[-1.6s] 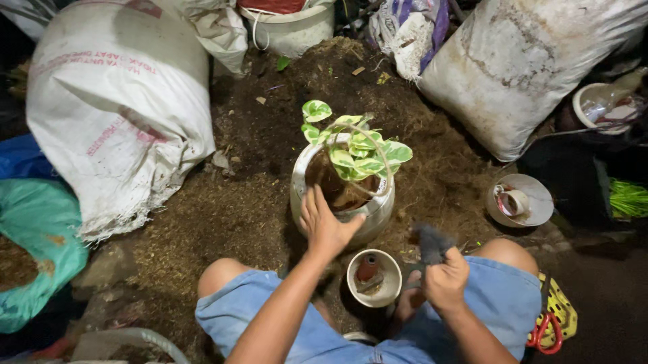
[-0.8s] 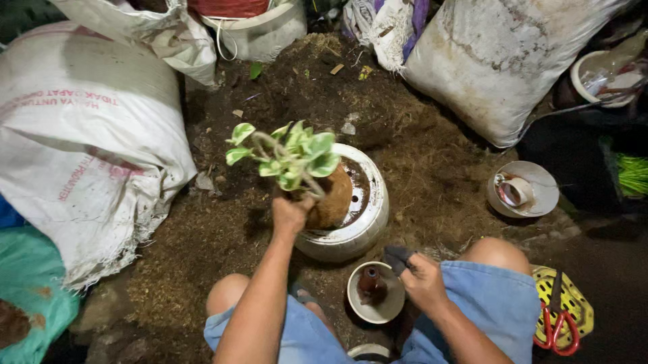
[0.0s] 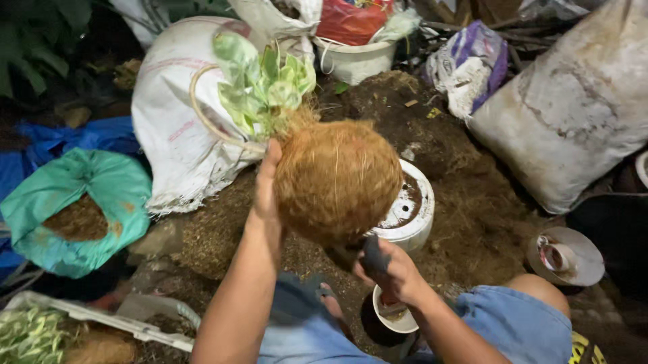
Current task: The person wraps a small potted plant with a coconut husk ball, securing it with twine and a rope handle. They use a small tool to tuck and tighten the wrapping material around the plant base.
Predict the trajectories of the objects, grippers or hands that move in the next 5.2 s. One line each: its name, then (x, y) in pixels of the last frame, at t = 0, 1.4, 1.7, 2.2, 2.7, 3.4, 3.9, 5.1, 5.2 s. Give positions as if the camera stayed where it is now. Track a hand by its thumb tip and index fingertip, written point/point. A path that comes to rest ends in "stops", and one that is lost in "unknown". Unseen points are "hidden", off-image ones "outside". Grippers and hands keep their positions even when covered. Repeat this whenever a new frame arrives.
coconut husk plant ball with rope handle: (326, 170) (348, 200) (363, 226) (355, 219) (370, 243) (342, 203) (372, 246) (352, 222) (355, 231)
dark grey cloth: (374, 257) (382, 310) (423, 222) (371, 291) (407, 194) (369, 325) hidden (378, 313) (394, 279)
left hand: (272, 142)/(319, 137) (330, 177)/(341, 178) (354, 209)/(357, 198) (333, 199)/(349, 184) (352, 214)/(366, 209) (322, 178)/(336, 178) (343, 216)/(362, 202) (335, 204)/(343, 204) (343, 213)/(345, 216)
right hand: (376, 254)/(361, 252) (394, 320)/(396, 311) (431, 236)/(410, 225) (380, 309)/(376, 300) (400, 188)/(395, 183) (393, 351)/(389, 334) (388, 229)/(383, 221) (393, 328)/(378, 312) (405, 292)/(381, 280)

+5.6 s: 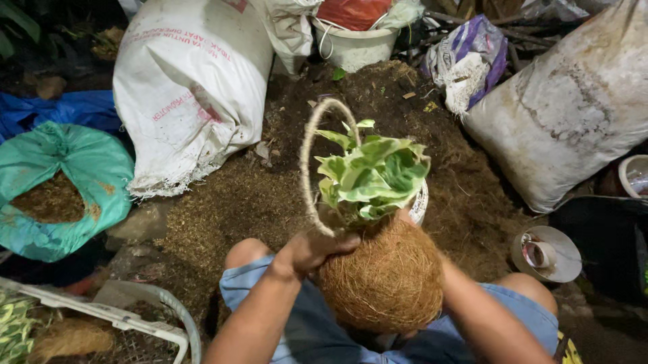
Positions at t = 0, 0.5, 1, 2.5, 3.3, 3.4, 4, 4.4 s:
coconut husk plant ball with rope handle: (381, 263) (366, 231) (378, 251) (371, 272) (364, 279) (366, 282) (347, 231) (354, 233)
dark grey cloth: (393, 277) (384, 277) hidden hidden (402, 210) (393, 212) (389, 281) (388, 277)
left hand: (361, 239)/(371, 207) (330, 224)/(350, 220) (356, 235)/(365, 213) (346, 255)/(357, 214) (333, 266)/(351, 230) (333, 269)/(353, 228) (337, 215)/(341, 197) (335, 214)/(351, 198)
right hand: (390, 230)/(377, 210) (409, 295)/(385, 273) (370, 252)/(366, 245) (387, 207)/(378, 200) (395, 214)/(388, 207) (387, 216)/(380, 202) (407, 294)/(393, 277) (358, 290)/(353, 277)

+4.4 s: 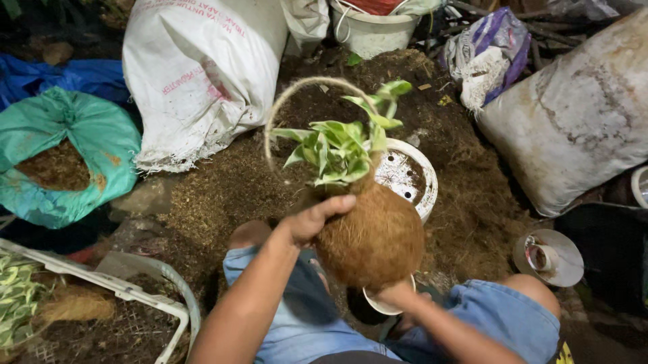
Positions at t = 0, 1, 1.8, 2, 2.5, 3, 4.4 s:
coconut husk plant ball with rope handle: (367, 222) (372, 219) (374, 223) (387, 248) (373, 224) (363, 212) (383, 263)
dark grey cloth: (397, 269) (396, 260) (404, 233) (424, 189) (414, 277) (370, 301) (409, 212)
left hand: (349, 202)/(364, 188) (375, 204)/(359, 185) (386, 203)/(372, 186) (385, 225)/(384, 209) (365, 201)/(367, 187) (337, 181)/(363, 183) (358, 228)/(367, 241)
right hand: (363, 280)/(358, 266) (415, 278)/(405, 264) (417, 248)/(407, 234) (415, 193)/(403, 181) (433, 298)/(413, 276) (378, 305)/(364, 285) (410, 217)/(401, 205)

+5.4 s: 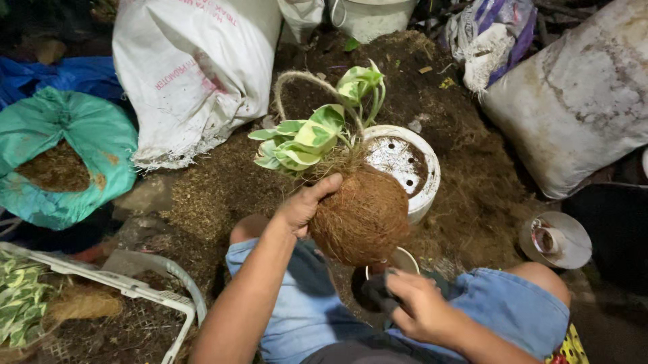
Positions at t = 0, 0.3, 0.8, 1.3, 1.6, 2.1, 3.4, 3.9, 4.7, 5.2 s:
coconut husk plant ball with rope handle: (355, 204) (372, 237) (347, 206) (347, 207) (357, 218) (344, 213) (354, 210) (366, 216) (357, 207) (368, 217)
dark grey cloth: (380, 292) (404, 168) (396, 254) (374, 285) (402, 184) (390, 290) (367, 296) (367, 293) (367, 288) hidden
left hand: (334, 177)/(358, 184) (349, 202)/(375, 201) (321, 175)/(345, 176) (321, 168)/(345, 173) (335, 178)/(356, 187) (321, 175)/(348, 183) (336, 181)/(354, 178) (346, 190)/(364, 172) (353, 188)/(346, 163) (367, 199)/(362, 177)
right hand: (399, 307)/(384, 290) (404, 183)/(392, 167) (416, 273)/(396, 252) (374, 283)/(368, 275) (413, 196)/(400, 185) (408, 313)/(390, 288) (390, 316)/(385, 303) (368, 279)/(360, 265) (382, 303)/(376, 289) (363, 254)/(361, 229)

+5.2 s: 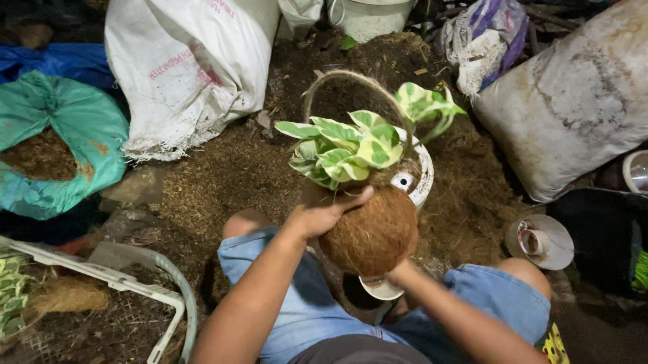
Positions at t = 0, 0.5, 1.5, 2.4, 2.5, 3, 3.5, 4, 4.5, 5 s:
coconut husk plant ball with rope handle: (368, 217) (380, 223) (364, 200) (369, 206) (367, 214) (367, 244) (326, 208) (338, 198) (321, 195) (278, 163)
dark grey cloth: hidden hidden (355, 277) (351, 289) (378, 242) (395, 228) (409, 217) (400, 219) (460, 179) (415, 230)
left hand: (367, 199)/(363, 177) (373, 201)/(368, 180) (367, 184)/(357, 169) (369, 190)/(354, 167) (366, 201)/(358, 173) (340, 228)/(345, 190) (296, 184)/(309, 158) (298, 186)/(319, 162) (263, 174)/(310, 155) (220, 142)/(270, 119)
right hand: (359, 255)/(359, 230) (409, 176)/(398, 170) (366, 283)/(359, 272) (367, 311)/(368, 297) (397, 266)/(396, 250) (363, 201)/(354, 195) (410, 221)/(400, 217) (406, 222)/(399, 224) (457, 182)/(453, 172) (414, 232)/(411, 228)

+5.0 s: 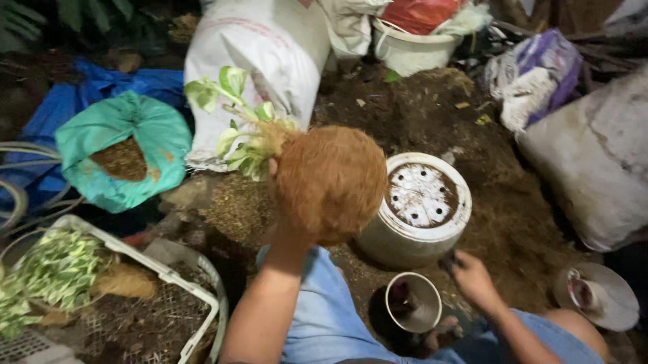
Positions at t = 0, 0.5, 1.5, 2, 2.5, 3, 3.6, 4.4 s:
coconut husk plant ball with rope handle: (322, 178) (289, 142) (404, 260) (396, 266) (375, 229) (381, 257) (364, 230) (388, 253)
dark grey cloth: (450, 263) (433, 341) (451, 204) (439, 210) (428, 201) (418, 194) (429, 272) (438, 199)
left hand: (275, 155)/(319, 139) (247, 135)/(269, 123) (374, 238)/(379, 231) (376, 258)/(387, 228) (356, 218)/(379, 194) (358, 234)/(379, 203) (347, 217)/(374, 203) (363, 232)/(395, 215)
right hand: (448, 264)/(445, 260) (440, 341)/(431, 305) (449, 206)/(441, 200) (433, 213)/(427, 211) (384, 294)/(379, 283) (414, 199)/(407, 192) (447, 287)/(429, 272) (433, 206)/(423, 197)

